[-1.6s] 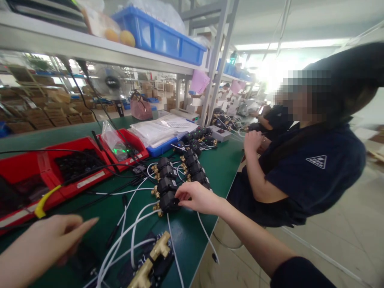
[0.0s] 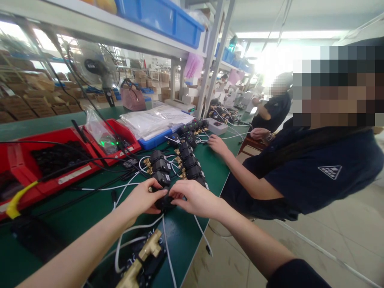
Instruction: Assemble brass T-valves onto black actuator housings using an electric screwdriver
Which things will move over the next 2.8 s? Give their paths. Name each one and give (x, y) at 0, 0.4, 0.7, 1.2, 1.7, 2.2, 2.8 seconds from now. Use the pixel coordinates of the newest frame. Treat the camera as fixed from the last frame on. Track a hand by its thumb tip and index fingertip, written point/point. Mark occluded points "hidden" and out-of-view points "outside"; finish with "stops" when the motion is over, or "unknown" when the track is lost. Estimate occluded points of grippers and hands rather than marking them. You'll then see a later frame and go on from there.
right hand: (171, 204)/(171, 201) (168, 202)/(174, 203) (168, 202)/(175, 203) (174, 205)/(175, 197) (174, 203)/(170, 202) (169, 200)/(174, 203) (162, 200)/(172, 206)

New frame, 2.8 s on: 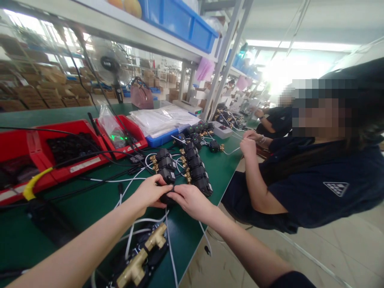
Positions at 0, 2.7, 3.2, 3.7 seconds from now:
black electric screwdriver with yellow-taped cord: (51, 222) outside hidden hidden
black actuator housing with brass valve: (167, 197) hidden hidden (171, 205)
right hand: (166, 196)/(175, 203) outside unknown

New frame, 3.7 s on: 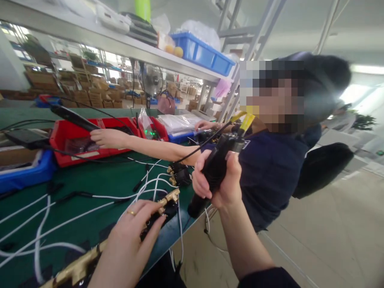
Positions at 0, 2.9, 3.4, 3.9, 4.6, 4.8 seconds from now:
black electric screwdriver with yellow-taped cord: (215, 170) (242, 101) (219, 99) (197, 171) (199, 166) (199, 165)
left hand: (165, 216)/(167, 213) (120, 83)/(117, 79) unknown
right hand: (232, 152)/(198, 171) (283, 72)/(219, 111) (263, 58)/(195, 112) (217, 133)/(179, 167) unknown

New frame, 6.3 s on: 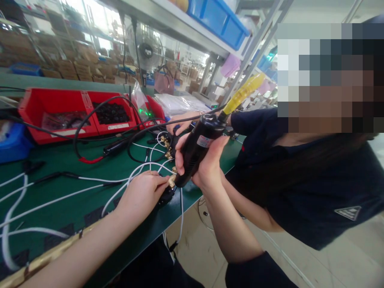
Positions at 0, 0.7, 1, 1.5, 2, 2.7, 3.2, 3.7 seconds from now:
black electric screwdriver with yellow-taped cord: (198, 149) (206, 145) (184, 152) (183, 156) (182, 157) (180, 162) (183, 162) (177, 160)
left hand: (168, 181)/(172, 185) (165, 182)/(167, 190) (161, 184)/(159, 195) (160, 184)/(158, 193) unknown
right hand: (226, 134)/(174, 145) (233, 128)/(177, 149) (215, 135)/(159, 157) (216, 141)/(161, 160) (208, 146)/(153, 168) (215, 145)/(156, 165) (215, 147)/(159, 162) (206, 146)/(159, 167)

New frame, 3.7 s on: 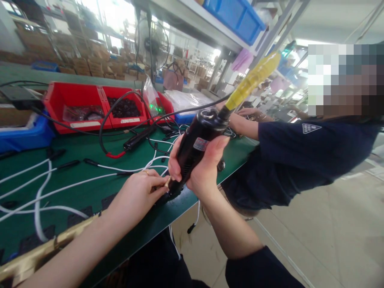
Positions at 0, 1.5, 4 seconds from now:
black electric screwdriver with yellow-taped cord: (196, 148) (176, 156) (245, 161)
left hand: (166, 187)/(171, 190) (166, 184)/(160, 189) (111, 237)/(122, 222)
right hand: (227, 133)/(175, 155) (213, 143)/(153, 166) (306, 139)/(233, 163)

